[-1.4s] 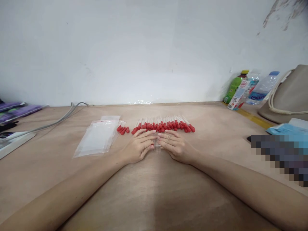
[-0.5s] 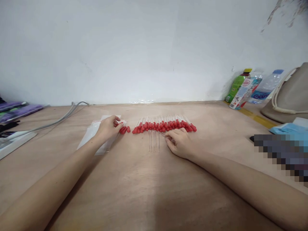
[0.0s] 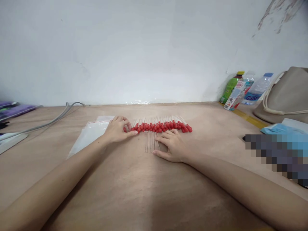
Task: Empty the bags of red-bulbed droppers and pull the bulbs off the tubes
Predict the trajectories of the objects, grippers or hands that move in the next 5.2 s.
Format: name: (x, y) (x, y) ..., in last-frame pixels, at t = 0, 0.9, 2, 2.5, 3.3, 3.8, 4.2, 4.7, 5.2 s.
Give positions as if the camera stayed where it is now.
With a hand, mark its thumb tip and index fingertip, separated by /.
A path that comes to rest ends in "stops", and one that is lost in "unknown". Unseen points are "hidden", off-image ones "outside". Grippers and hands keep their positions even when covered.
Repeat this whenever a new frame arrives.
red rubber bulb: (131, 130) (150, 137) (154, 144) (154, 145) (140, 130) (119, 122) hidden hidden hidden
clear dropper tube: (135, 123) (162, 133) (159, 143) (159, 144) (164, 135) (160, 135) hidden hidden hidden
red rubber bulb: hidden hidden hidden hidden hidden (132, 131) (132, 131) (133, 130) (145, 129)
clear dropper tube: hidden hidden hidden hidden hidden (136, 122) (136, 122) (137, 121) (155, 125)
left hand: (137, 132)/(130, 130) (147, 137)/(145, 137) (156, 144)/(156, 145) (155, 145)/(155, 146) (140, 130)/(142, 131) (123, 125)/(120, 122) (134, 125)/(130, 126) (137, 123)/(133, 127) (145, 128)/(144, 129)
right hand: (154, 153)/(155, 142) (162, 138)/(163, 126) (161, 145)/(157, 144) (163, 145)/(159, 144) (169, 137)/(164, 134) (165, 138)/(162, 138) (159, 144)/(158, 142) (155, 148)/(157, 141) (166, 133)/(166, 122)

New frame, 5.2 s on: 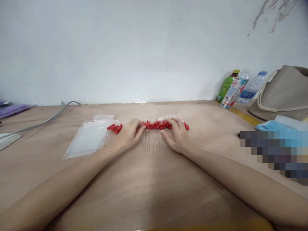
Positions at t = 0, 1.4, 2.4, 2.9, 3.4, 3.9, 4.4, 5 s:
red rubber bulb: (142, 128) (154, 139) (152, 142) (142, 134) (121, 119) hidden hidden hidden
clear dropper tube: (153, 124) (159, 139) (158, 141) (162, 132) (157, 131) hidden hidden hidden
red rubber bulb: hidden (129, 130) (129, 130) (129, 130) (129, 130) (129, 130) (128, 130) (136, 120)
clear dropper tube: hidden hidden hidden hidden (132, 121) (132, 121) (131, 121) (146, 114)
left hand: (143, 127)/(141, 128) (155, 140)/(156, 139) (152, 141)/(152, 144) (144, 134)/(145, 136) (122, 120)/(123, 118) (129, 125)/(127, 126) (128, 131)/(127, 129) (133, 123)/(134, 122)
right hand: (163, 132)/(163, 120) (159, 139)/(157, 140) (164, 141)/(159, 141) (168, 135)/(164, 134) (162, 133)/(159, 133) (160, 136)/(158, 136) (152, 148)/(154, 138) (164, 131)/(165, 118)

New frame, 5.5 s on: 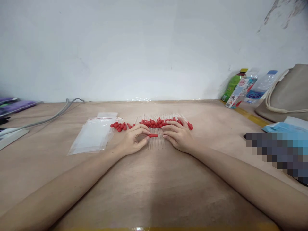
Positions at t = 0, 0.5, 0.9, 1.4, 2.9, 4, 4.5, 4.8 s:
red rubber bulb: (153, 135) (154, 136) (156, 136) (149, 136) (121, 120) hidden hidden hidden
red rubber bulb: (134, 126) (134, 126) (134, 126) (134, 126) (134, 126) hidden hidden (135, 119)
clear dropper tube: hidden hidden (137, 120) (137, 120) (137, 120) (136, 119) (137, 118) (141, 115)
left hand: (148, 137)/(152, 135) (156, 137)/(156, 136) (156, 138)/(158, 136) (149, 136)/(151, 137) (126, 119)/(122, 121) (135, 123)/(131, 124) (133, 121)/(130, 124) (136, 120)/(136, 120)
right hand: (164, 135)/(162, 135) (161, 138)/(159, 133) (163, 139)/(157, 135) (169, 138)/(163, 135) (159, 148)/(158, 137) (165, 133)/(164, 132) (165, 133)/(164, 132) (165, 133)/(166, 121)

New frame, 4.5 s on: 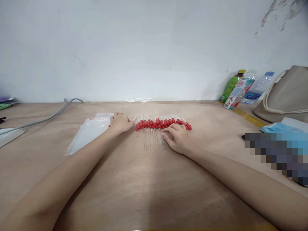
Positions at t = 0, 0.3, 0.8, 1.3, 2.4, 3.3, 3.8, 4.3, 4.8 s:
red rubber bulb: hidden (133, 120) (147, 135) (153, 138) (143, 140) (112, 120) hidden hidden hidden
clear dropper tube: (136, 119) (140, 115) (155, 136) (157, 138) (168, 136) (152, 134) hidden hidden hidden
clear dropper tube: hidden hidden hidden hidden hidden (138, 119) (138, 119) (139, 118) (153, 123)
left hand: (131, 121)/(129, 125) (135, 120)/(134, 121) (149, 137)/(149, 136) (152, 140)/(154, 138) (144, 139)/(145, 140) (118, 121)/(114, 121) (124, 120)/(122, 121) (142, 123)/(138, 124) (135, 131)/(136, 130)
right hand: (164, 134)/(163, 132) (164, 133)/(165, 121) (160, 139)/(157, 135) (157, 141)/(153, 137) (169, 138)/(164, 135) (153, 137)/(152, 137) (146, 149)/(149, 138) (161, 135)/(161, 133) (164, 134)/(166, 117)

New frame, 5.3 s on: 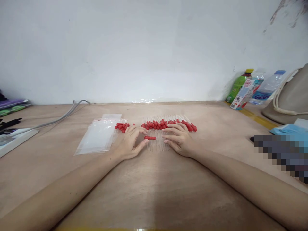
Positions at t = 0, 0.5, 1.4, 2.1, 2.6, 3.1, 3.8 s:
red rubber bulb: (150, 138) (152, 141) (155, 145) (153, 146) (137, 127) (115, 117) (116, 125)
clear dropper tube: (162, 138) (161, 142) (160, 144) (160, 146) (163, 130) (152, 133) hidden
left hand: (147, 141)/(148, 135) (155, 143)/(155, 142) (155, 145)/(157, 145) (154, 147)/(156, 147) (136, 128)/(139, 126) (116, 118)/(113, 115) (117, 117)/(116, 118)
right hand: (165, 141)/(162, 138) (162, 145)/(158, 138) (162, 146)/(159, 147) (165, 147)/(159, 145) (170, 134)/(165, 130) (154, 137)/(154, 139) (157, 145)/(157, 139)

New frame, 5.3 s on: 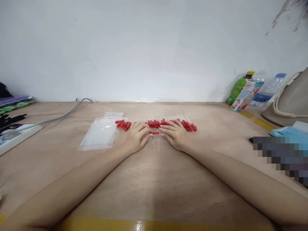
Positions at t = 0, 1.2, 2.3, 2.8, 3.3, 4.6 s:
red rubber bulb: (154, 133) (157, 136) (146, 130) (130, 122) hidden hidden
clear dropper tube: (163, 133) (162, 136) (167, 133) (172, 132) (170, 140) hidden
red-bulbed dropper: hidden hidden hidden (143, 125) (144, 125) (156, 124)
left hand: (152, 134)/(152, 133) (158, 137)/(159, 138) (145, 129)/(147, 128) (132, 123)/(131, 120) (144, 125)/(141, 124) (150, 130)/(150, 129)
right hand: (162, 134)/(158, 130) (163, 138)/(159, 136) (172, 134)/(168, 130) (177, 134)/(175, 136) (166, 143)/(168, 138) (166, 133)/(165, 120)

